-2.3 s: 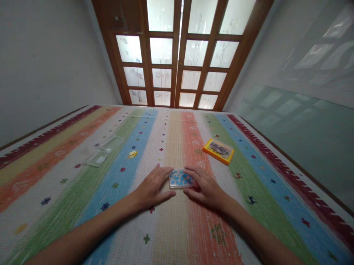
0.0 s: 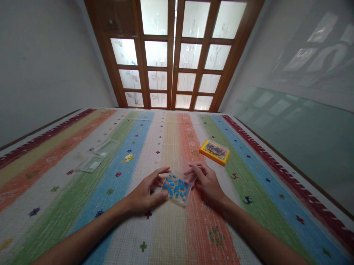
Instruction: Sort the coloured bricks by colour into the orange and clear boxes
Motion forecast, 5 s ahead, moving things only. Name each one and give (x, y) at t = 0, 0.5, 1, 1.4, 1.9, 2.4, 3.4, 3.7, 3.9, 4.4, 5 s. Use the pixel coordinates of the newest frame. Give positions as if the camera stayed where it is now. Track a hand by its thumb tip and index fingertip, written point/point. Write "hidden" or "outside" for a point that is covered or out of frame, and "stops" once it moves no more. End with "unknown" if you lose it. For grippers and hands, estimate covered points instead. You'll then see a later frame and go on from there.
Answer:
clear plastic hinged box: (179, 184) (161, 174) (118, 143) (118, 145) (124, 148) (130, 148) (133, 132) (137, 133) (139, 135) (136, 135) (134, 135)
bunch of small blue bricks: (176, 188) (163, 177) (120, 150) (118, 152) (122, 153) (128, 155) stops
left hand: (168, 195)/(170, 169) (153, 180)/(156, 155) (114, 153)/(114, 135) (114, 156)/(118, 139) (114, 157)/(124, 141) (113, 156)/(126, 143) (130, 142)/(128, 125) (135, 142)/(134, 135) (134, 142)/(135, 140) unknown
right hand: (192, 166)/(188, 170) (191, 168)/(185, 169) (187, 171)/(183, 178) (187, 172)/(183, 180) (186, 173)/(183, 181) (185, 173)/(183, 181) (184, 176)/(184, 184) stops

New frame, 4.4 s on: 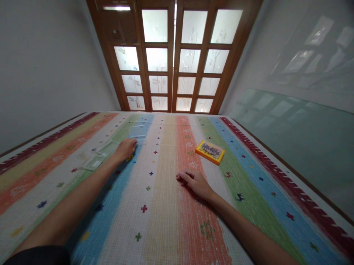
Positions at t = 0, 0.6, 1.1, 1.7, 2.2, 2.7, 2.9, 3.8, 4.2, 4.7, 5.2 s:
clear plastic hinged box: (211, 149) (211, 149) (211, 149) (211, 149) (211, 149) (208, 149) (202, 150) (177, 172) (176, 172) stops
bunch of small dark brown bricks: (211, 150) (211, 150) (211, 150) (211, 150) (211, 150) (208, 150) (202, 150) (177, 172) (176, 172) stops
right hand: (179, 174)/(179, 182) (179, 174)/(179, 182) (191, 165)/(190, 171) (213, 155)/(216, 147) (212, 155)/(216, 148) (208, 154)/(214, 150) (203, 156)/(206, 152) (184, 180)/(183, 170) (179, 182)/(177, 169) stops

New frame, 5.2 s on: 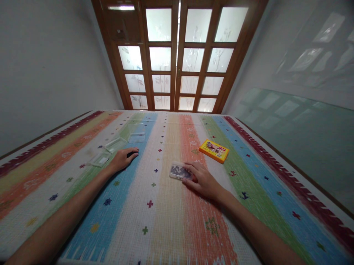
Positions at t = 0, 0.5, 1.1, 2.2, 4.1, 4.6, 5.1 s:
clear plastic hinged box: (181, 172) (181, 172) (180, 174) (178, 171) (119, 142) (123, 143) (125, 142)
bunch of small dark brown bricks: (181, 172) (181, 172) (180, 174) (178, 171) (121, 147) (124, 147) (125, 147)
left hand: (139, 154)/(140, 153) (142, 152)/(144, 151) (174, 187)/(175, 167) (180, 181)/(178, 165) (122, 149)/(117, 136) (123, 152)/(123, 139) (119, 155)/(124, 143)
right hand: (184, 180)/(181, 169) (185, 180)/(181, 169) (186, 180)/(182, 172) (183, 177)/(182, 172) (190, 165)/(187, 171) (189, 165)/(187, 174) (189, 166)/(187, 174)

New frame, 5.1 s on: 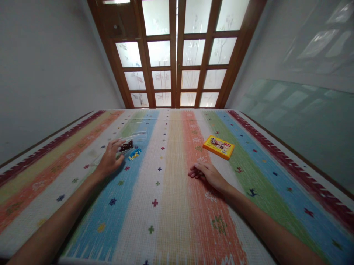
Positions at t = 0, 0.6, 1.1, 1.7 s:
clear plastic hinged box: (127, 141) (130, 145) (135, 146) (135, 147)
bunch of small dark brown bricks: (127, 146) (133, 151) stops
left hand: (122, 154)/(126, 142) (123, 157)/(128, 148) (120, 158)/(128, 150) (121, 160)/(131, 154)

